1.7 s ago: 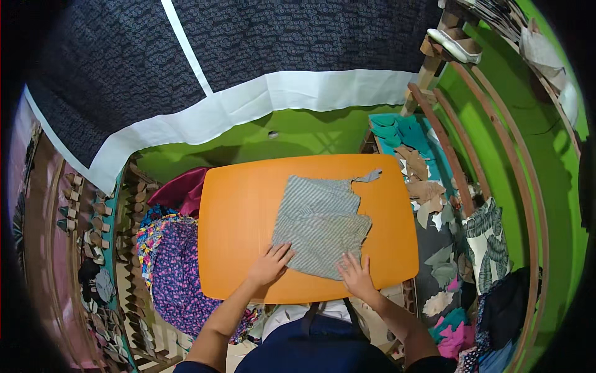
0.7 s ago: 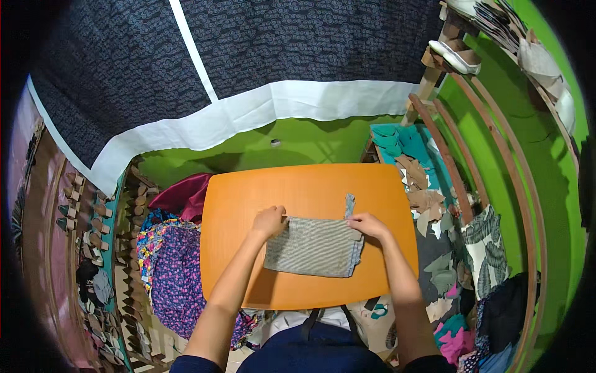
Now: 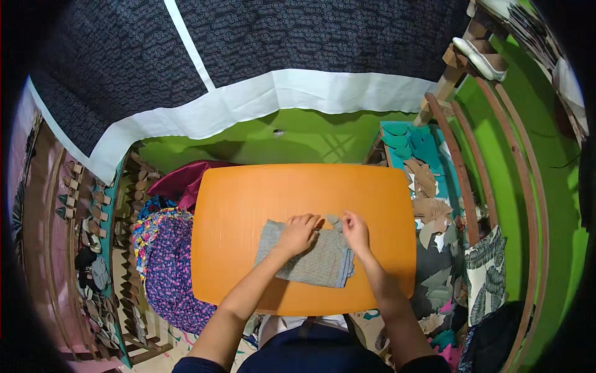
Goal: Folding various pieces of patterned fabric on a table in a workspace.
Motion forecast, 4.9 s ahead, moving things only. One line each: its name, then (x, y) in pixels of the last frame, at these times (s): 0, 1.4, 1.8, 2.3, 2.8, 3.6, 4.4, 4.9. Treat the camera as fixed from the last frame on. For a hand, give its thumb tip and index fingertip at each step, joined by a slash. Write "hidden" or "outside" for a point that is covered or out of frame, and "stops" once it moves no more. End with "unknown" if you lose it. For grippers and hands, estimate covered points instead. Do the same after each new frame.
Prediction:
gray striped fabric: (310, 258) (341, 268) (344, 279) (441, 291) (496, 305) (488, 293) stops
left hand: (316, 231)/(318, 220) (313, 287)/(312, 275) (320, 284)/(326, 276) (412, 292)/(424, 273) (487, 285)/(499, 264) (459, 309)/(474, 304) (314, 294)/(310, 279) (245, 322)/(233, 313)
right hand: (344, 222)/(344, 218) (348, 294)/(354, 297) (351, 305)/(355, 302) (438, 322)/(441, 322) (490, 318)/(490, 320) (461, 310)/(476, 309) (317, 293)/(322, 274) (248, 321)/(249, 317)

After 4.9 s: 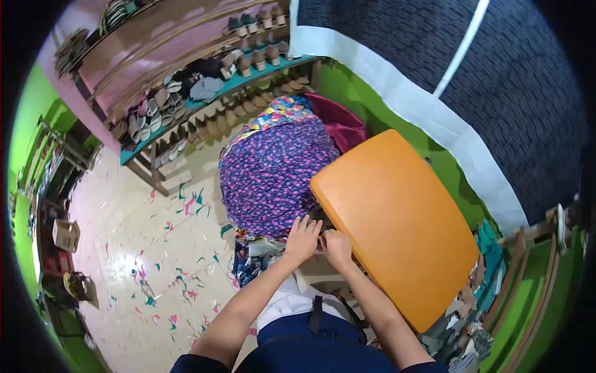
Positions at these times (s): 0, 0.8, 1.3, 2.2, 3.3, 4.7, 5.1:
purple floral fabric: (275, 177) (278, 158) (265, 144) (345, 166) (421, 261) (430, 253) (407, 260)
left hand: (317, 237)/(318, 222) (282, 212)/(283, 195) (272, 187)/(274, 181) (296, 156)/(294, 144) (395, 246)/(386, 244) (400, 185)/(400, 189) (364, 214)/(364, 218)
right hand: (322, 238)/(327, 237) (292, 192)/(295, 195) (296, 155)/(287, 159) (419, 177)/(412, 164) (437, 281)/(443, 276) (483, 291)/(480, 279) (439, 314)/(437, 307)

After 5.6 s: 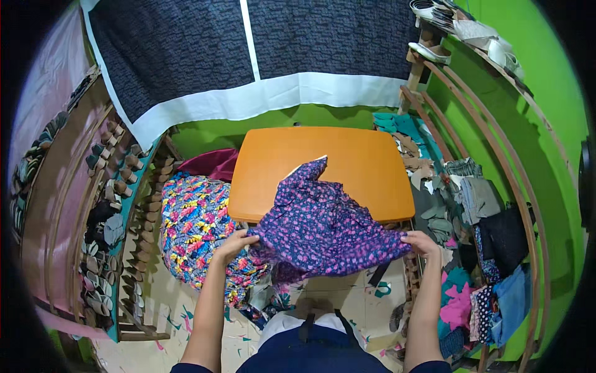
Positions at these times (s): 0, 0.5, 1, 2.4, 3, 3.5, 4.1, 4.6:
purple floral fabric: (324, 228) (336, 231) (346, 226) (347, 253) (329, 185) (329, 176) (322, 139) (323, 164)
left hand: (257, 239)/(260, 239) (267, 220)/(272, 221) (274, 224)/(271, 210) (276, 223)/(273, 219) (269, 153)/(267, 152) (274, 135)/(273, 136) (270, 118)/(271, 113) (274, 183)/(275, 178)
right hand: (404, 238)/(398, 237) (423, 214)/(421, 216) (433, 198)/(431, 191) (418, 204)/(416, 202) (394, 144)/(394, 144) (376, 135)/(374, 136) (387, 120)/(385, 117) (396, 164)/(394, 167)

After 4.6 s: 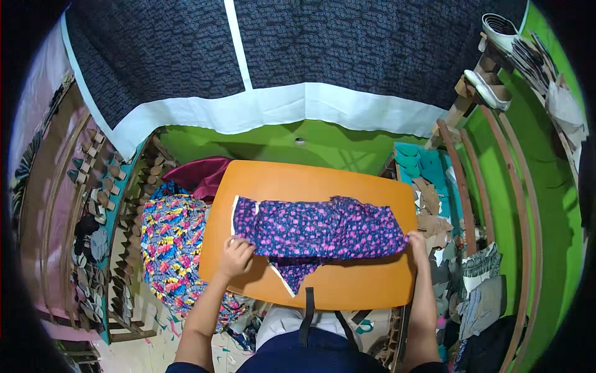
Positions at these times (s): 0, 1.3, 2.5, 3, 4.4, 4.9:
left hand: (252, 255)/(253, 249) (299, 223)/(298, 207) (318, 195)/(311, 198) (316, 183)/(321, 183) (288, 224)/(283, 220) (301, 214)/(299, 215)
right hand: (408, 237)/(405, 240) (325, 253)/(337, 239) (350, 219)/(351, 219) (359, 201)/(356, 197) (349, 228)/(352, 220) (336, 234)/(341, 227)

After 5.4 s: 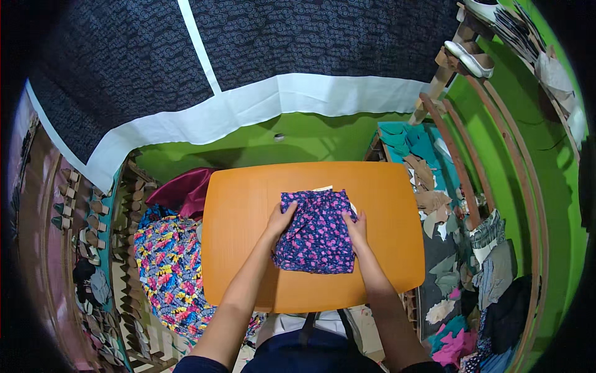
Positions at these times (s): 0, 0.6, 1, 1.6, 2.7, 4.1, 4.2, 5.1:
purple floral fabric: (315, 232) (317, 227) (317, 230) (323, 238) (497, 267) (504, 269) (508, 268) (499, 275)
left hand: (293, 202)/(291, 207) (313, 230)/(308, 213) (297, 236)/(292, 221) (307, 241)/(305, 239) (488, 227)/(479, 232) (493, 265)/(497, 256) (490, 262)/(496, 253) (292, 297)/(280, 288)
right hand: (344, 214)/(350, 211) (323, 233)/(330, 216) (335, 239)/(341, 223) (339, 242)/(339, 234) (496, 279)/(498, 272) (495, 275)/(500, 275) (491, 272)/(498, 270) (301, 290)/(303, 283)

